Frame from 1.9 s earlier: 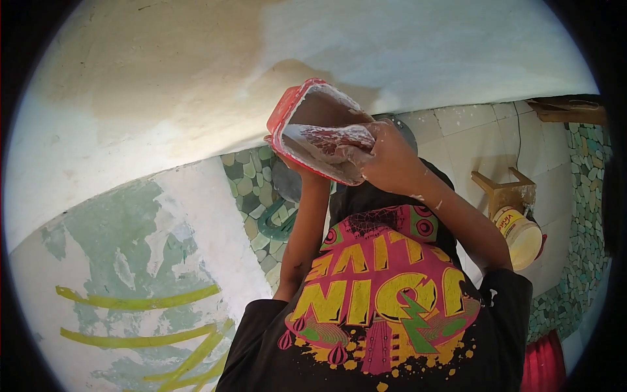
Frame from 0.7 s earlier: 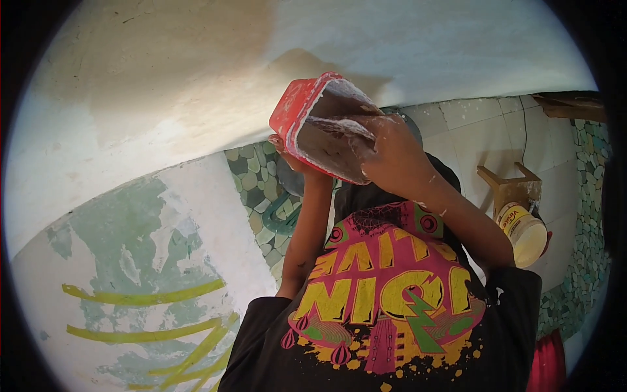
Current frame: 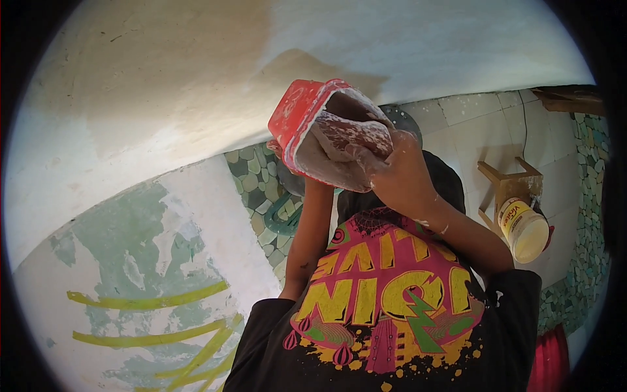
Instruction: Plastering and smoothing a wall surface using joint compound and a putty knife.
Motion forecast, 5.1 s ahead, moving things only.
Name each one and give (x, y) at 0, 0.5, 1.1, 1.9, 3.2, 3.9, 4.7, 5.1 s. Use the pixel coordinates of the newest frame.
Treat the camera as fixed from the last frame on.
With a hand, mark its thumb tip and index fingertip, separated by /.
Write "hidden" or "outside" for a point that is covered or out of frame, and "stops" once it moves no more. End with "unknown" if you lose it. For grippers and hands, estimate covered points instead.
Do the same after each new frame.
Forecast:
red plastic tub of joint compound: hidden hidden (335, 128) (314, 134) (306, 145) (294, 151) (281, 151) (278, 149)
wide red putty knife: (351, 134) (357, 137) (364, 135) (354, 134) (317, 152) (320, 76) (180, 49) (159, 35)
right hand: (360, 150)/(350, 134) (369, 155)/(357, 141) (368, 152)/(362, 140) (346, 157)/(341, 143) (315, 166)/(305, 154) (329, 106)/(323, 55) (194, 67)/(167, 55) (175, 52)/(148, 43)

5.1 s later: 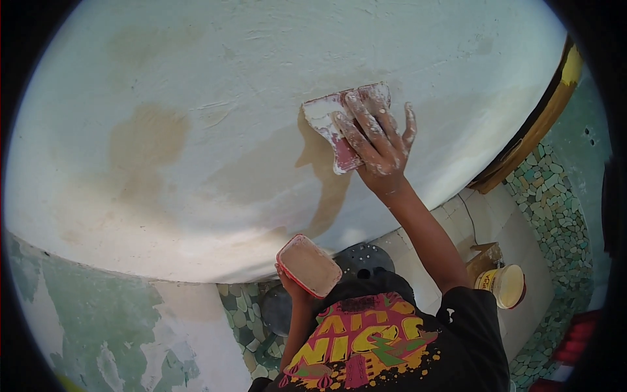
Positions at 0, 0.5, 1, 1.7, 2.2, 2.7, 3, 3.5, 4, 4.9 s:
red plastic tub of joint compound: (309, 267) (313, 264) (313, 265) (318, 253) (321, 250) (322, 254) (311, 259) (304, 266) (305, 268) (300, 269)
wide red putty knife: (345, 122) (338, 115) (342, 128) (356, 129) (335, 126) (334, 145) (353, 121) (365, 112) (321, 128) (327, 146)
left hand: (276, 266)/(292, 246) (279, 261)/(296, 243) (279, 260)/(296, 241) (279, 247)/(299, 229) (279, 249)/(301, 226) (281, 254)/(299, 231) (278, 262)/(291, 239) (274, 268)/(286, 247) (276, 267)/(290, 247) (271, 269)/(287, 249)
right hand: (343, 138)/(335, 120) (339, 138)/(331, 117) (339, 149)/(332, 128) (354, 145)/(348, 124) (341, 144)/(333, 127) (343, 164)/(331, 143) (362, 144)/(355, 124) (377, 134)/(370, 111) (335, 147)/(321, 125) (338, 158)/(326, 137)

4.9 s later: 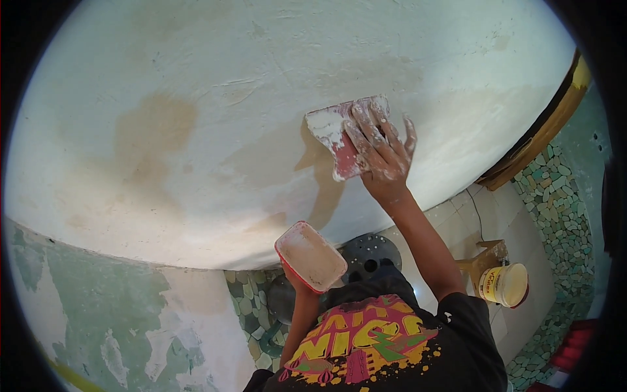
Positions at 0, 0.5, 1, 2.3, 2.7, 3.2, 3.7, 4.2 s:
red plastic tub of joint compound: (311, 257) (314, 258) (317, 252) hidden (321, 260) (320, 259) (318, 246) hidden
wide red putty knife: (346, 132) (346, 152) (341, 124) (361, 134) (346, 111) (362, 166) (329, 260) (330, 261)
left hand: (282, 255)/(298, 235) (285, 254)/(300, 236) (288, 245)/(309, 228) unknown
right hand: (356, 144)/(346, 123) (358, 164)/(350, 136) (359, 151)/(349, 116) (365, 151)/(353, 132) (357, 132)/(343, 110) (375, 181)/(362, 158) (340, 268)/(335, 252) (337, 272)/(332, 255)

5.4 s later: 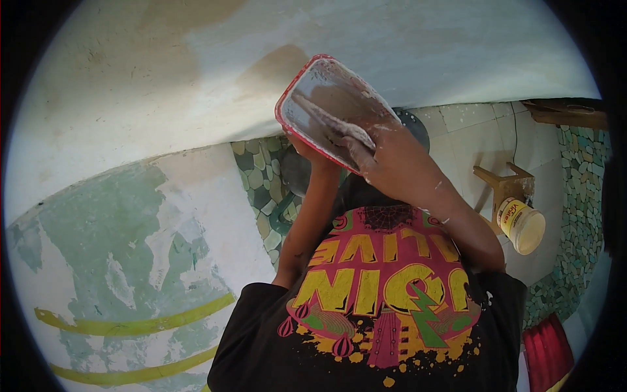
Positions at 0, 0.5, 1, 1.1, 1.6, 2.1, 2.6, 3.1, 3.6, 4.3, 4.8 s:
wide red putty knife: (334, 121) (328, 127) (331, 148) (329, 143) (332, 131) (345, 128) (354, 115) (335, 120) (347, 129) (415, 120) hidden
left hand: (284, 127)/(302, 97) (293, 132)/(306, 104) (313, 133)/(325, 114) (317, 126)/(329, 110) (282, 136)/(300, 101) (284, 135)/(299, 104) (274, 118)/(296, 91) (272, 119)/(295, 90) (276, 120)/(301, 93) (292, 120)/(315, 92) (293, 110)/(321, 85)
right hand: (348, 143)/(342, 130) (349, 146)/(341, 129) (355, 167)/(334, 142) (357, 156)/(336, 130) (356, 156)/(346, 134) (369, 143)/(356, 125) (384, 132)/(361, 107) (357, 129)/(341, 108) (362, 145)/(346, 127) (409, 123)/(417, 94) unknown

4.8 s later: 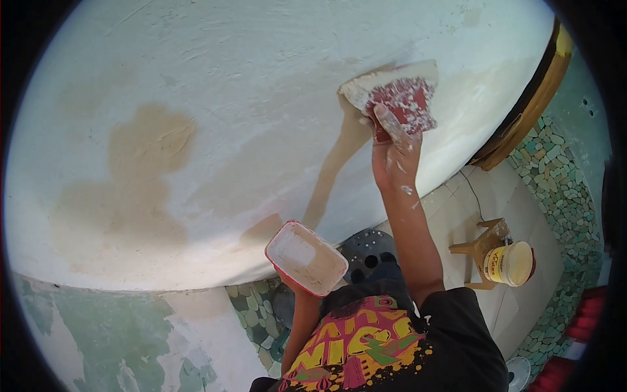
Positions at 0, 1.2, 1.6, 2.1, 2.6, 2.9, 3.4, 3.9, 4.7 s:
wide red putty knife: (395, 99) (368, 119) (372, 127) (386, 109) (371, 109) (367, 105) (345, 143) (312, 142) (312, 161)
right hand: (378, 111)/(391, 98) (375, 130)/(377, 105) (376, 137)/(370, 111) (385, 126)/(382, 98) (378, 124)/(373, 103) (373, 119)/(365, 94) (364, 157)/(349, 121) (320, 167)/(297, 134) (318, 185)/(292, 157)

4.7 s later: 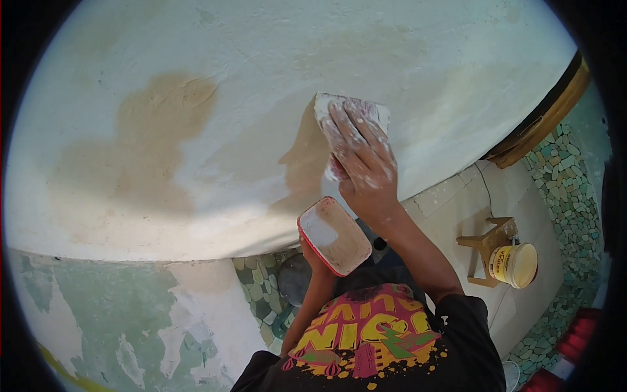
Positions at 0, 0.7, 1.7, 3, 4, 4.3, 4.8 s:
wide red putty knife: (348, 127) (346, 129) (299, 110) (371, 64) (462, 131) (295, 95) (288, 91)
right hand: (350, 154)/(328, 121) (347, 150)/(350, 125) (293, 142)/(287, 135) (369, 77)/(387, 67) (434, 134)/(449, 136) (299, 129)/(292, 108) (288, 122)/(275, 96)

